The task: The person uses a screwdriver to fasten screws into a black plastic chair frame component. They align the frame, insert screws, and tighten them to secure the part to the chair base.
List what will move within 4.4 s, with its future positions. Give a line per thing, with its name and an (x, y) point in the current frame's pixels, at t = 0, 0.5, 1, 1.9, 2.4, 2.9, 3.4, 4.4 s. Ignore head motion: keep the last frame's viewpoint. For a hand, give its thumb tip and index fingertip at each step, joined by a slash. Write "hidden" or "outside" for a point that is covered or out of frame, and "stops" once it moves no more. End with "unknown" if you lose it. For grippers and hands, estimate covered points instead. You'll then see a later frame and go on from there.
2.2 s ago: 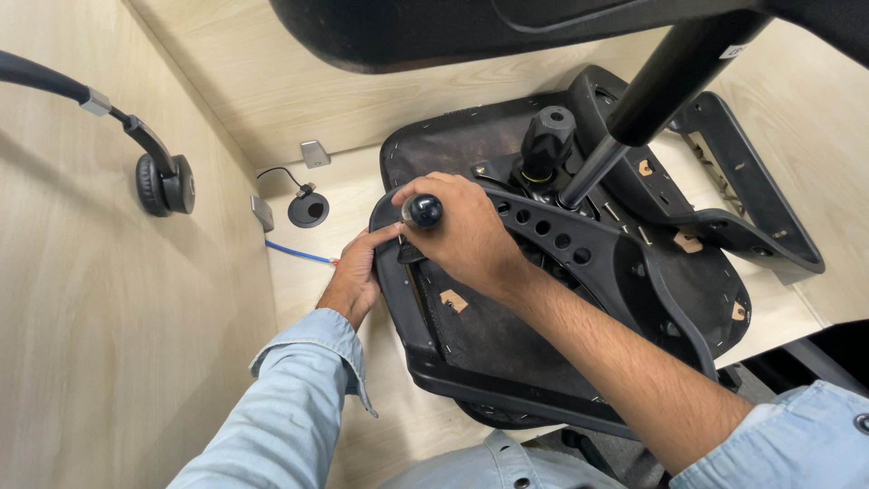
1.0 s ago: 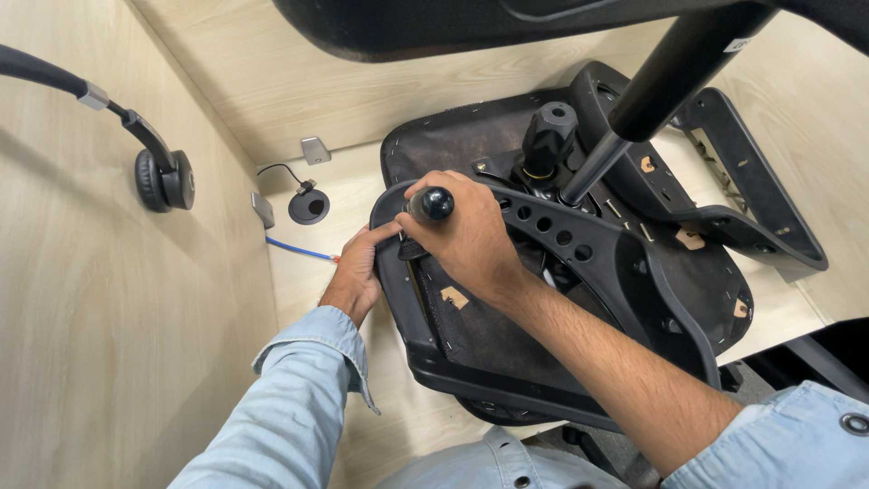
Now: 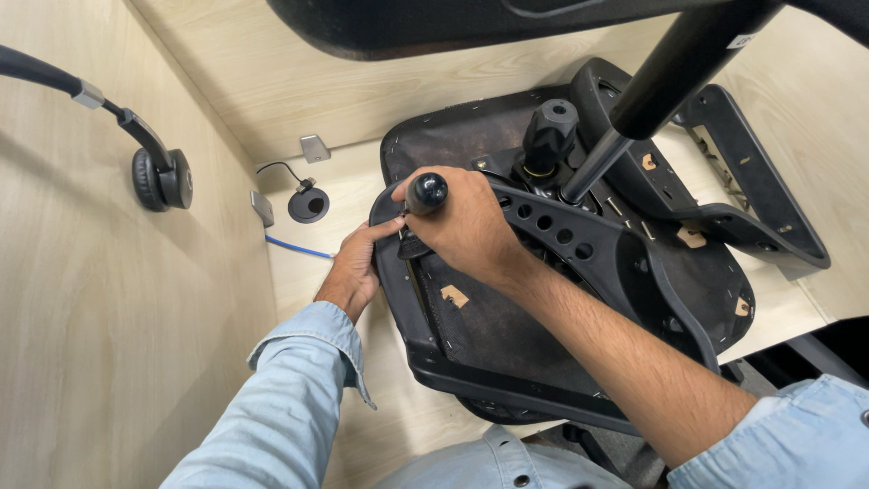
black-handled screwdriver: (425, 196) (412, 202) (412, 213) (422, 202) (415, 195) (415, 198) (417, 193) (430, 198)
right hand: (411, 215)/(402, 200) (389, 217)/(410, 211) (386, 224)/(394, 214) (402, 213)/(416, 207) (400, 210)/(414, 203) (403, 206)/(402, 200) (408, 208)/(416, 209) (401, 214)/(417, 192)

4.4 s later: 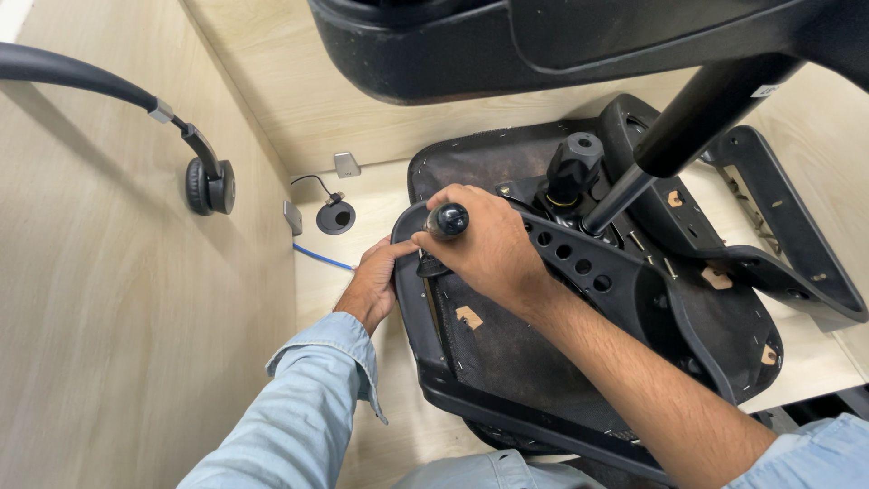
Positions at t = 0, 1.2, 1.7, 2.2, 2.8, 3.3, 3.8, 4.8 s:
black-handled screwdriver: (447, 223) (454, 226) (465, 217) (463, 222) (487, 211) (520, 214) (563, 227) (587, 281)
black plastic armrest frame with holes: (592, 264) (591, 264) (591, 265) (592, 264) (590, 264) (598, 263) (598, 273) (527, 282)
small metal screw: hidden hidden hidden hidden (422, 238) (431, 235) (438, 240) (474, 374)
left hand: (416, 242)/(418, 229) (417, 242)/(419, 232) (419, 240)/(420, 232) (420, 239)/(420, 232) (425, 238)/(400, 216) (426, 237)/(415, 230) (423, 226)/(415, 225) (458, 295)/(454, 294)
right hand: (418, 237)/(435, 216) (419, 244)/(432, 221) (435, 238)/(429, 218) (432, 241)/(429, 219) (450, 226)/(458, 215) (481, 227)/(484, 220) (517, 240)/(518, 234) (532, 290)/(535, 279)

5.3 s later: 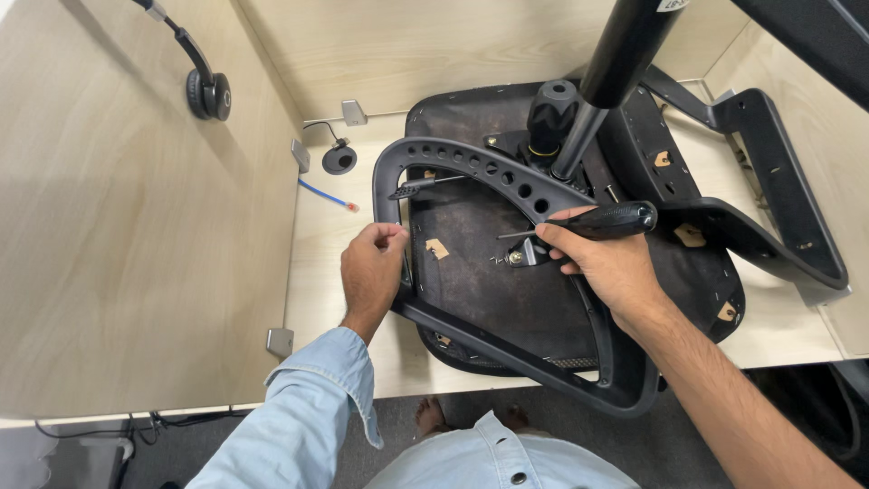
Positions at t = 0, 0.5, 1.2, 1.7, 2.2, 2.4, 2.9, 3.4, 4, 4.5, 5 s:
black-handled screwdriver: (592, 223) (574, 222) (489, 262) (475, 259) (462, 260) (458, 277) (451, 269) (455, 265) (456, 241) (454, 232) (445, 224)
black plastic armrest frame with holes: (532, 187) (555, 191) (589, 242) stops
left hand: (403, 231)/(400, 233) (408, 250)/(412, 256) (429, 267)/(433, 268) (430, 269)/(432, 266) (426, 265)/(433, 265) (427, 263)/(433, 263) (428, 265)/(431, 262) stops
right hand: (539, 230)/(544, 226) (522, 235)/(529, 224) (460, 273)/(467, 256) (449, 273)/(463, 260) (425, 262)/(463, 264) (423, 272)/(455, 271) (423, 267)/(454, 267) (427, 274)/(456, 270) (429, 264)/(450, 244) (427, 258)/(438, 251) (424, 249)/(451, 254)

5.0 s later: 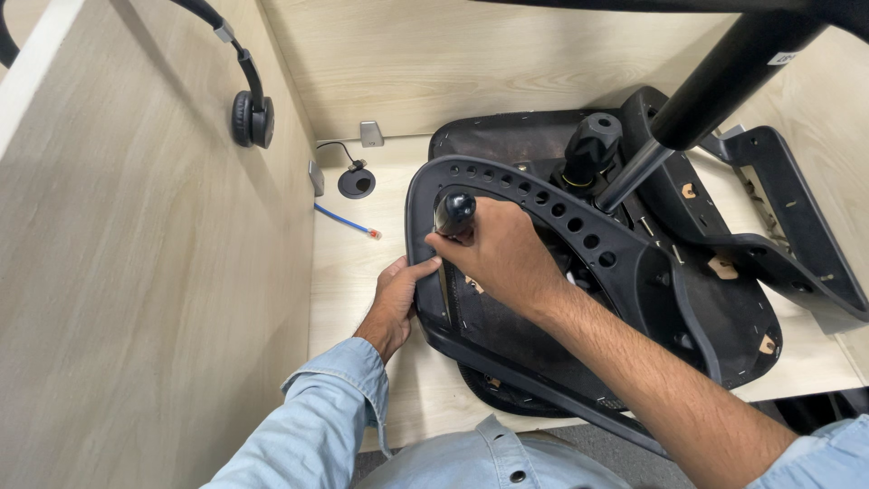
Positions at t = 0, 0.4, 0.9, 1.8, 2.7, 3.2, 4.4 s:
black-handled screwdriver: (454, 215) (456, 246) (456, 235) (461, 226) (457, 224) (460, 224) (470, 238)
right hand: (431, 239)/(457, 245) (433, 258)/(433, 247) (432, 252)/(448, 245) (437, 243)/(463, 255) (438, 241)/(460, 252) (436, 244)/(464, 249) (448, 258)/(446, 244)

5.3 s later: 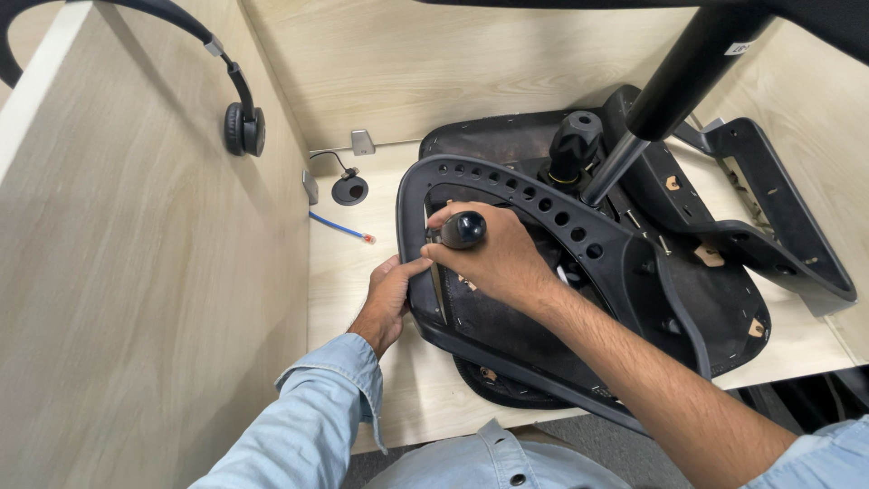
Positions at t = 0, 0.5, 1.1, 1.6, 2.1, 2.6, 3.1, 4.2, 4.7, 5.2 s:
black-handled screwdriver: (462, 231) (454, 234) (466, 228) (466, 226) (467, 223) (466, 221) (468, 218) (469, 214) (457, 218) (458, 226)
right hand: (424, 248)/(433, 231) (436, 250)/(438, 236) (431, 248)/(456, 234) (433, 249)/(458, 246) (436, 249)/(442, 235) (440, 246)/(441, 233) (444, 245)/(439, 230) (442, 242)/(466, 247) (434, 248)/(458, 247) (438, 251)/(437, 236)

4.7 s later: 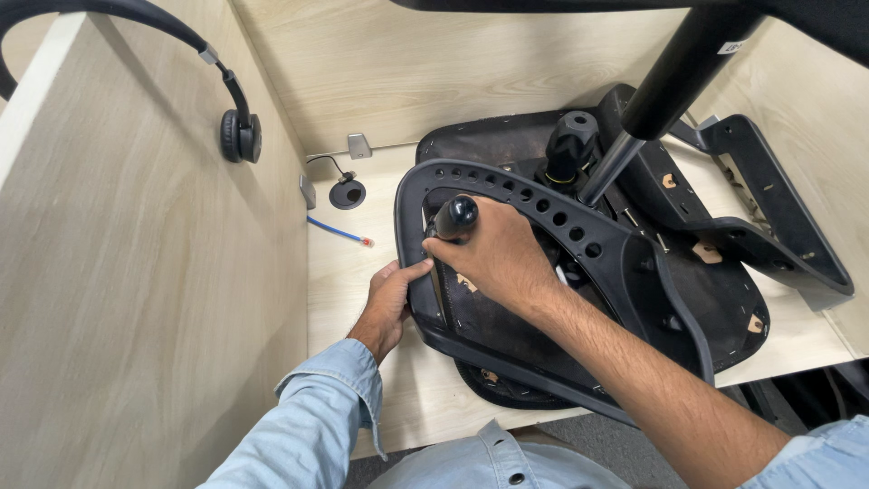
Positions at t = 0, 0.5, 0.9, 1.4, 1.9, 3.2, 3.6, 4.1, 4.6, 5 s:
black-handled screwdriver: (455, 219) (456, 227) (460, 220) (463, 216) (457, 227) (481, 221) (495, 225) (570, 244) (594, 252) (599, 252)
black plastic armrest frame with holes: (584, 231) (586, 231) (587, 230) (588, 228) (588, 229) (588, 227) (588, 228) (572, 213) stops
small metal screw: hidden hidden hidden hidden hidden (429, 249) (435, 251) (494, 269) (515, 278) (512, 274)
left hand: (427, 263)/(427, 266) (428, 263)/(427, 265) (428, 261)/(428, 263) (428, 261)/(429, 264) (428, 262)/(428, 263) (431, 260)/(421, 254) (433, 260)/(395, 242) (436, 266)/(404, 249) (431, 257)/(398, 233) (517, 287)/(523, 264)
right hand: (432, 249)/(456, 247) (436, 252)/(435, 237) (436, 248)/(457, 247) (435, 245)/(464, 253) (430, 250)/(448, 243) (448, 245)/(461, 234) (461, 245)/(473, 234) (534, 255)/(537, 259) (555, 265)/(562, 272) (558, 263)/(567, 270)

